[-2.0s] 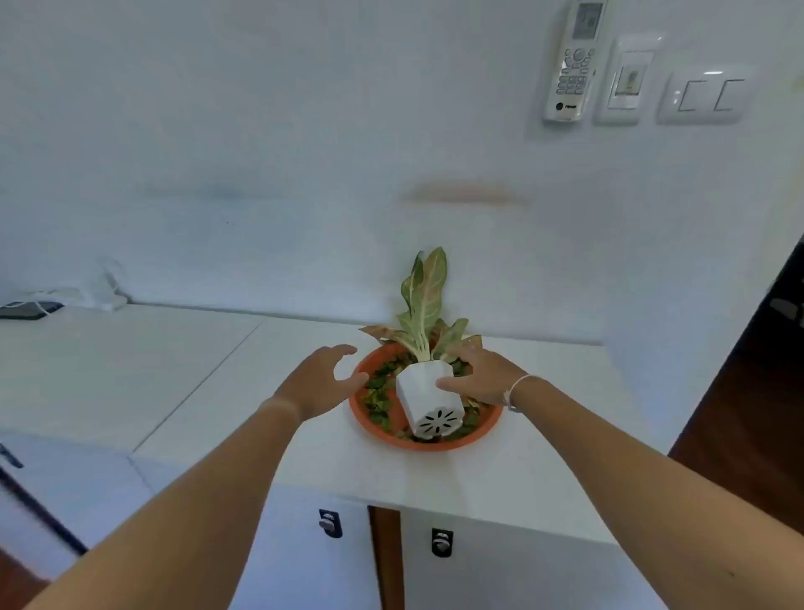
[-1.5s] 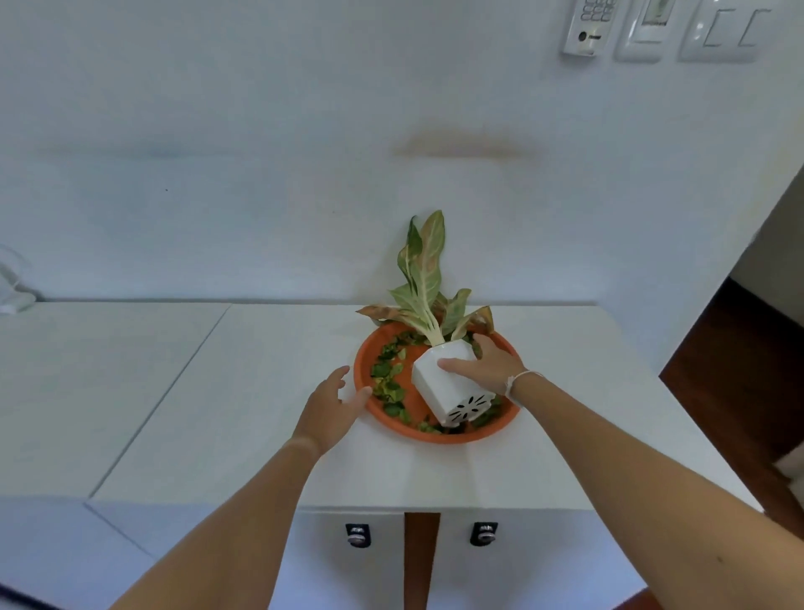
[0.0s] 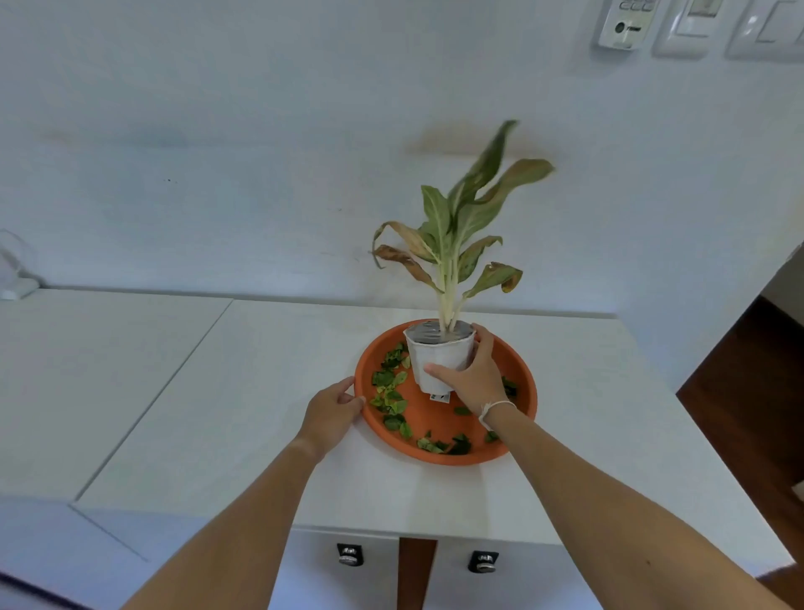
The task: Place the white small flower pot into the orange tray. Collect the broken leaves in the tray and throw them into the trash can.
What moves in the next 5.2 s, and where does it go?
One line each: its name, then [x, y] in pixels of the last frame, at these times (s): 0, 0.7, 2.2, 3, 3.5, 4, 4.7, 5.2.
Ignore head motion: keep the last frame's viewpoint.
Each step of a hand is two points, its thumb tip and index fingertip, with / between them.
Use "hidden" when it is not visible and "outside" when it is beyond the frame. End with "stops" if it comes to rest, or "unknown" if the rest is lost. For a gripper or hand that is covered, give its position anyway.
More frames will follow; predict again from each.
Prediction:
handful of broken green leaves: [388, 400] [388, 400] [388, 400] [404, 411] [416, 421] [415, 413] [416, 423] [423, 424]
handful of broken green leaves: [452, 443] [452, 443] [452, 443] [458, 436] [454, 433] [476, 419] [487, 418] [477, 426]
left hand: [363, 394]/[357, 373] [362, 393]/[362, 375] [409, 421]/[394, 377] [413, 424]/[406, 415] [405, 419]/[415, 437] [407, 406]/[421, 406] [424, 426]/[411, 442] [418, 426]/[422, 442]
right hand: [426, 367]/[469, 323] [423, 389]/[466, 338] [442, 436]/[473, 432] [448, 446]/[473, 407] [469, 430]/[457, 434] [485, 418]/[476, 417] [493, 392]/[482, 385] [485, 413]/[481, 418]

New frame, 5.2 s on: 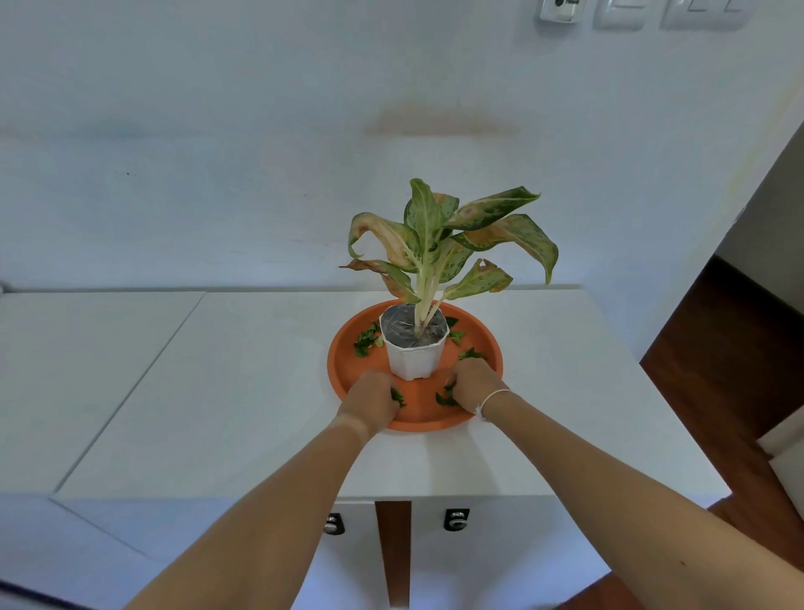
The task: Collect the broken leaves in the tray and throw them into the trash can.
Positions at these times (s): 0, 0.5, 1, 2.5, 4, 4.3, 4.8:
handful of broken green leaves: [394, 396] [394, 394] [375, 375] [382, 389] hidden hidden hidden
handful of broken green leaves: [447, 396] [424, 407] [436, 391] hidden [462, 396] stops
left hand: [390, 399]/[394, 413] [385, 394]/[400, 401] [369, 373]/[377, 372] [394, 380]/[384, 396] [360, 352]/[353, 378] [355, 364]/[368, 376] [388, 393]/[364, 406]
right hand: [454, 382]/[452, 388] [441, 380]/[430, 386] [431, 383]/[432, 374] [421, 407]/[420, 378] [447, 379]/[455, 386] [453, 372]/[467, 384] [452, 388]/[455, 392]

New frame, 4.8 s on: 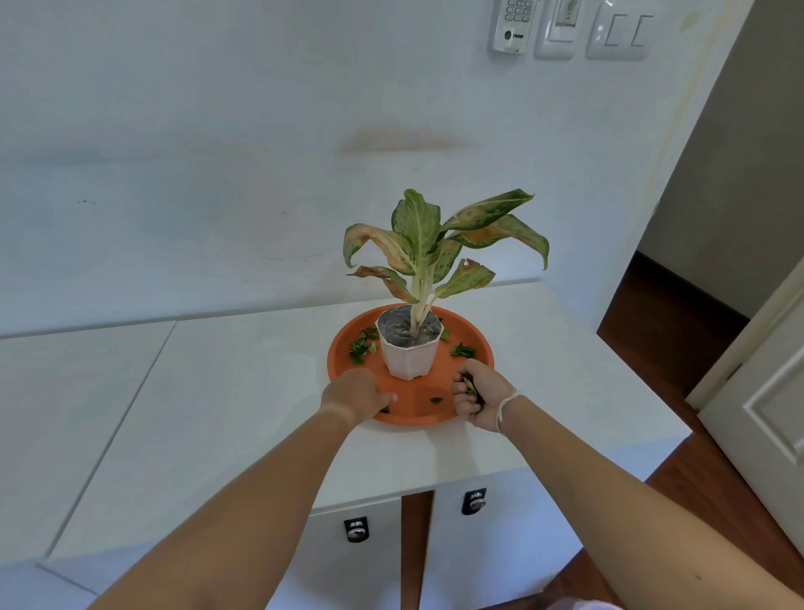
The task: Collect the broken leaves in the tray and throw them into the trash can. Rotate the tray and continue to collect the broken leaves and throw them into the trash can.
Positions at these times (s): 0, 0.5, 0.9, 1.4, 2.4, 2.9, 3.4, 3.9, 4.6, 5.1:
handful of broken green leaves: hidden hidden hidden hidden [540, 421] [724, 521] [689, 609] outside outside hidden
handful of broken green leaves: [471, 387] [453, 376] hidden hidden [623, 442] outside outside outside outside hidden
left hand: [395, 392]/[374, 408] [380, 388]/[381, 394] [376, 388]/[375, 399] [367, 372]/[362, 385] [544, 407]/[536, 408] [733, 473]/[741, 494] [692, 579]/[707, 600] outside [755, 500]/[724, 515] [738, 352]/[705, 350]
right hand: [456, 379]/[461, 380] [435, 383]/[457, 390] [436, 392]/[446, 391] [438, 384]/[433, 379] [609, 419]/[631, 435] [783, 520]/[803, 533] outside outside outside/[786, 572] [745, 370]/[728, 362]

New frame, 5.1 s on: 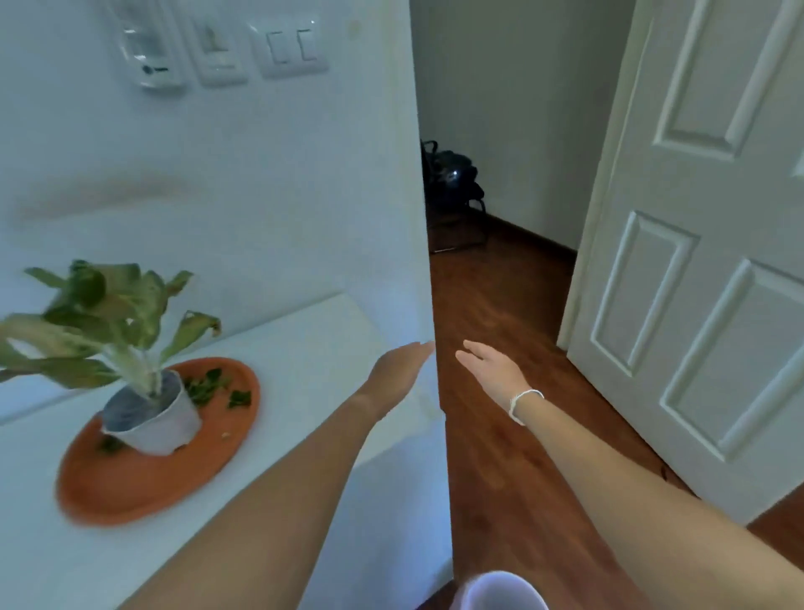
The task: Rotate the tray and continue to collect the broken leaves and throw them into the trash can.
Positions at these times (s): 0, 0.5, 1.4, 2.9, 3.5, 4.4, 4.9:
round orange tray: [158, 440] [158, 440] [173, 429] [143, 428] stops
small clump of leaf scraps: [239, 399] [239, 399] [239, 399] [239, 399] [239, 399] [239, 399] [136, 483]
left hand: [432, 342]/[428, 341] [199, 464]/[203, 445] [129, 498]/[113, 484] [93, 501]/[85, 487] [45, 509]/[67, 482] [96, 481]/[95, 456] [97, 478]/[114, 490]
right hand: [458, 351]/[461, 341] [269, 443]/[283, 409] [251, 402]/[266, 380] [201, 446]/[197, 449] [227, 421]/[216, 420] [211, 417]/[233, 398] [191, 419]/[204, 395]

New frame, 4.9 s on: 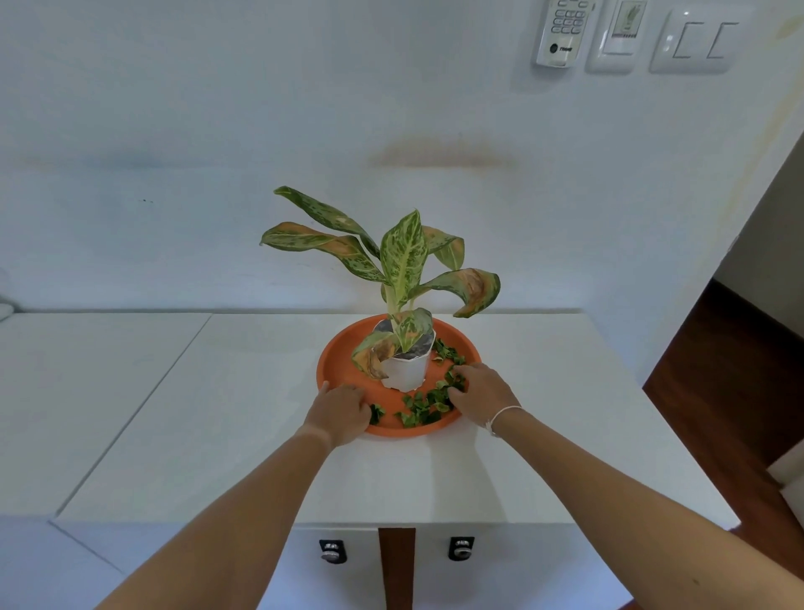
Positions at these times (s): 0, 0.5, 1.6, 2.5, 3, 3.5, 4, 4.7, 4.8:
small clump of leaf scraps: [374, 414] [378, 395] [383, 391] [399, 401] [422, 409] [431, 408] [445, 397] hidden hidden
bunch of dark green leaf scraps: [427, 405] [420, 390] [414, 399] [481, 385] [496, 397] [509, 394] [525, 386] [534, 367] [540, 365]
left hand: [362, 397]/[363, 412] [361, 393]/[362, 404] [367, 414]/[376, 422] [381, 390]/[388, 386] [372, 391]/[380, 396] [382, 393]/[387, 398] [405, 406]/[405, 390] [403, 393]/[397, 400] [401, 383]/[400, 406]
right hand: [450, 384]/[454, 365] [402, 410]/[436, 380] [432, 405]/[413, 411] [462, 378]/[452, 371] [451, 381]/[462, 375] [460, 382]/[455, 373] [460, 348]/[461, 381] [462, 344]/[470, 374] [467, 342]/[472, 371]

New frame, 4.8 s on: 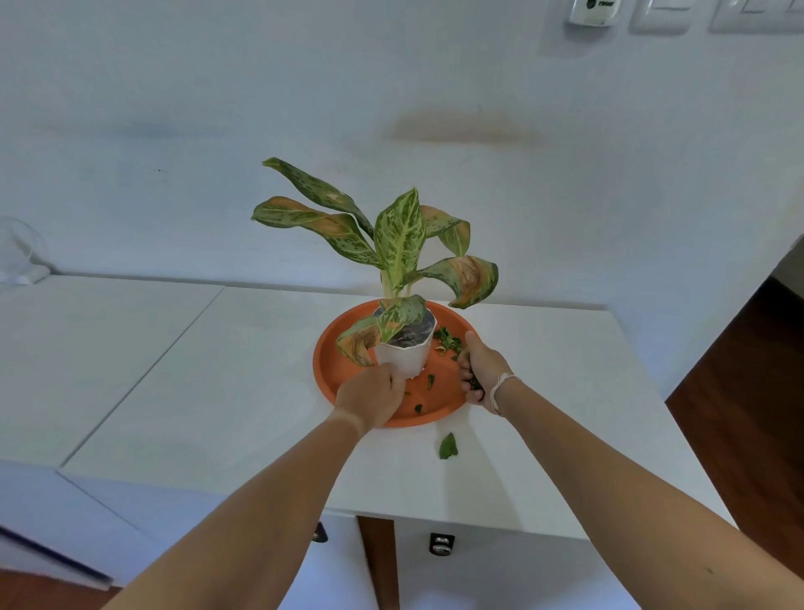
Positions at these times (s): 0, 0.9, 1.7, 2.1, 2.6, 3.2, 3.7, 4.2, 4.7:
bunch of dark green leaf scraps: [474, 381] hidden [470, 382] [493, 422] [480, 432] [466, 442] [484, 457] [504, 472] [501, 472]
left hand: [394, 371]/[392, 394] [404, 387]/[411, 383] [396, 365]/[403, 384] [407, 378]/[409, 388] [406, 380]/[416, 399] [416, 403]/[419, 406] [408, 380]/[401, 403] [426, 417]/[422, 420] [397, 440]/[402, 432]
right hand: [468, 334]/[469, 365] [435, 379]/[436, 384] [460, 366]/[470, 371] [485, 411]/[489, 410] [461, 410]/[462, 437] [445, 443]/[451, 446] [473, 413]/[483, 445] [492, 441]/[485, 442] [497, 444]/[481, 433]

